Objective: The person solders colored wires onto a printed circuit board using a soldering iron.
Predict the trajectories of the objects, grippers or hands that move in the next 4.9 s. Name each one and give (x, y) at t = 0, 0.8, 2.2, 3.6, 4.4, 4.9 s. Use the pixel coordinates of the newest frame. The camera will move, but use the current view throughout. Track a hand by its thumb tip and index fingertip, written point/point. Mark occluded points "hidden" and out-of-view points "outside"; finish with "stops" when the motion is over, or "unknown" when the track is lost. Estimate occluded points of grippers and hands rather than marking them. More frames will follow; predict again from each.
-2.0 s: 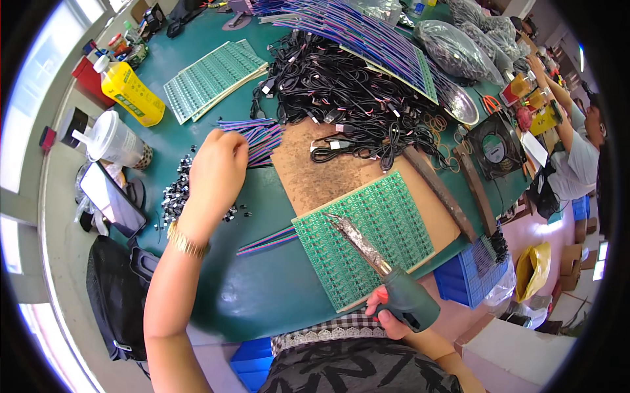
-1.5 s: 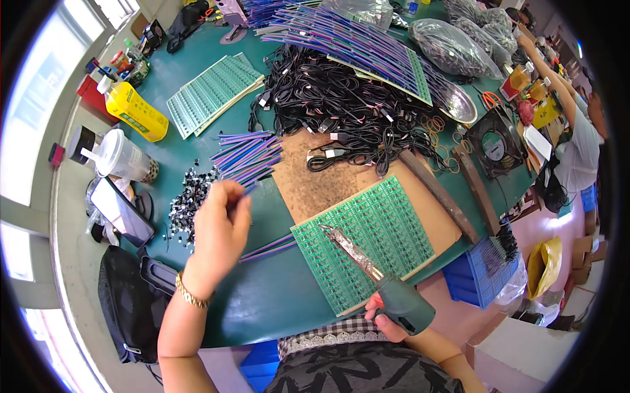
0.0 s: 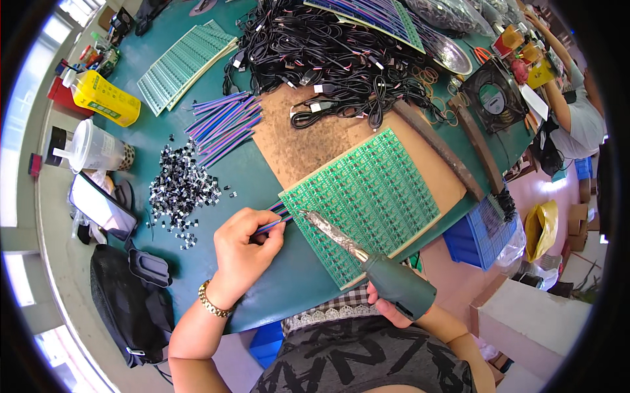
soldering iron with dark green handle: (375, 264) (376, 265) (379, 268) (385, 265) (381, 263) (388, 265)

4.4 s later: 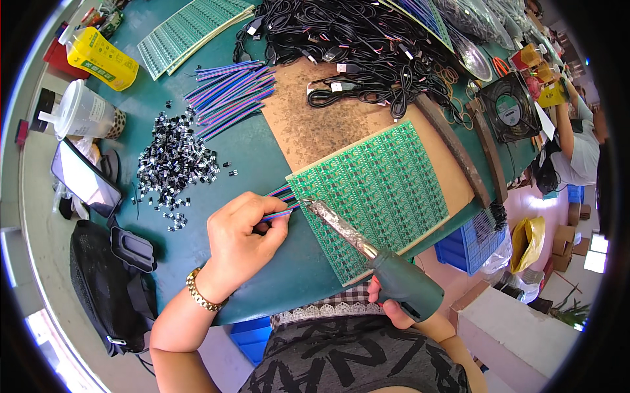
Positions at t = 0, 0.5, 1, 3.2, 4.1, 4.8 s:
soldering iron with dark green handle: (383, 260) (391, 263) (390, 255) (374, 270) (385, 270) (387, 271)

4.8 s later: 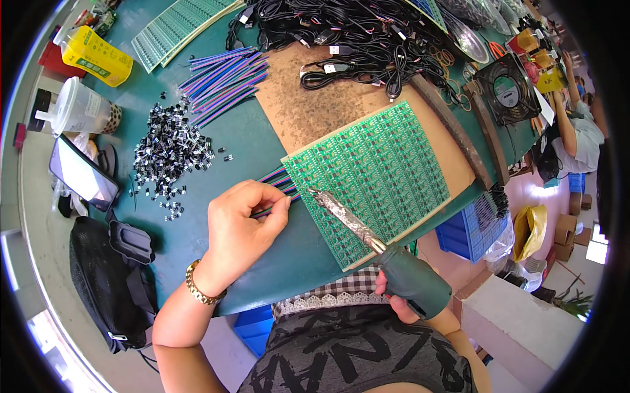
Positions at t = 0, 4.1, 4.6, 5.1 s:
soldering iron with dark green handle: (389, 255) (415, 229) (411, 220) (405, 221)
left hand: (283, 200)/(277, 201) (117, 191)/(119, 163) (234, 106)/(231, 98) (230, 114)/(228, 106)
right hand: (381, 296)/(376, 271) (404, 270)/(402, 245) (406, 265)/(399, 238) (398, 265)/(395, 234)

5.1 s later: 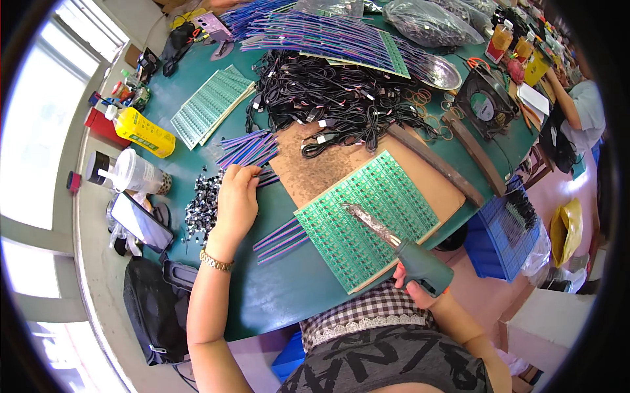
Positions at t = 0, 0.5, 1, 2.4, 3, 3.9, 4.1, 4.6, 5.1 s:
soldering iron with dark green handle: (406, 250) (413, 253) (413, 252) (392, 286) (388, 290) (396, 290) stops
multicolored ribbon wire: (250, 174) (252, 204) (253, 197) (295, 253) stops
left hand: (257, 181)/(254, 175) (246, 203)/(252, 198) (249, 198)/(253, 194) (305, 250)/(302, 248) stops
right hand: (403, 288)/(399, 262) (409, 287)/(402, 268) (409, 285)/(402, 267) (385, 319)/(385, 299) (385, 322)/(381, 300) (391, 319)/(389, 300) stops

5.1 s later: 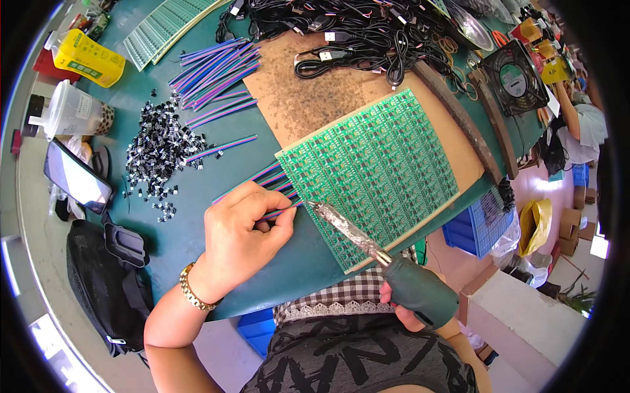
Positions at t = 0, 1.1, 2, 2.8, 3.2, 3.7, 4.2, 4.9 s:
soldering iron with dark green handle: (396, 267) (392, 254) (390, 264) (396, 269) (392, 269) (402, 271) (406, 269) (410, 271)
multicolored ribbon wire: (222, 148) (220, 145) (279, 225) (281, 223) stops
left hand: (288, 209)/(283, 207) (223, 153)/(220, 145) (293, 220)/(289, 218) stops
right hand: (385, 305)/(383, 274) (382, 296)/(383, 272) (390, 299)/(383, 275) (387, 300)/(386, 279) (385, 300)/(383, 280) (388, 300)/(387, 282) stops

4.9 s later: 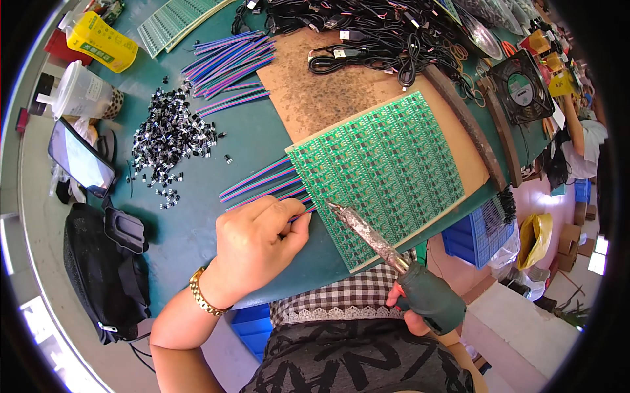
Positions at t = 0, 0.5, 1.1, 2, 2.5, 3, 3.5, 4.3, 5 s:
soldering iron with dark green handle: (411, 274) (419, 256) (440, 255) (401, 258) (399, 255) (406, 273) (389, 279) (402, 282) (399, 287)
multicolored ribbon wire: (291, 219) (280, 226) (280, 226) hidden hidden hidden hidden hidden hidden
multicolored ribbon wires: (234, 101) (234, 101) (253, 174) (252, 205) (258, 211) (278, 219) (284, 225) (287, 229) (290, 228)
left hand: (298, 214)/(298, 212) (257, 159)/(259, 151) (254, 170)/(252, 172) (272, 200)/(274, 210) (278, 201)/(270, 203) (297, 220)/(293, 217) (295, 223)/(295, 221) (299, 223)/(296, 221) (300, 226)/(299, 220)
right hand: (393, 306)/(391, 287) (404, 293)/(396, 268) (435, 308)/(420, 261) (384, 308)/(382, 266) (404, 272)/(382, 265) (400, 306)/(390, 282) (394, 301)/(380, 298) (391, 314)/(390, 306) (384, 322)/(384, 299)

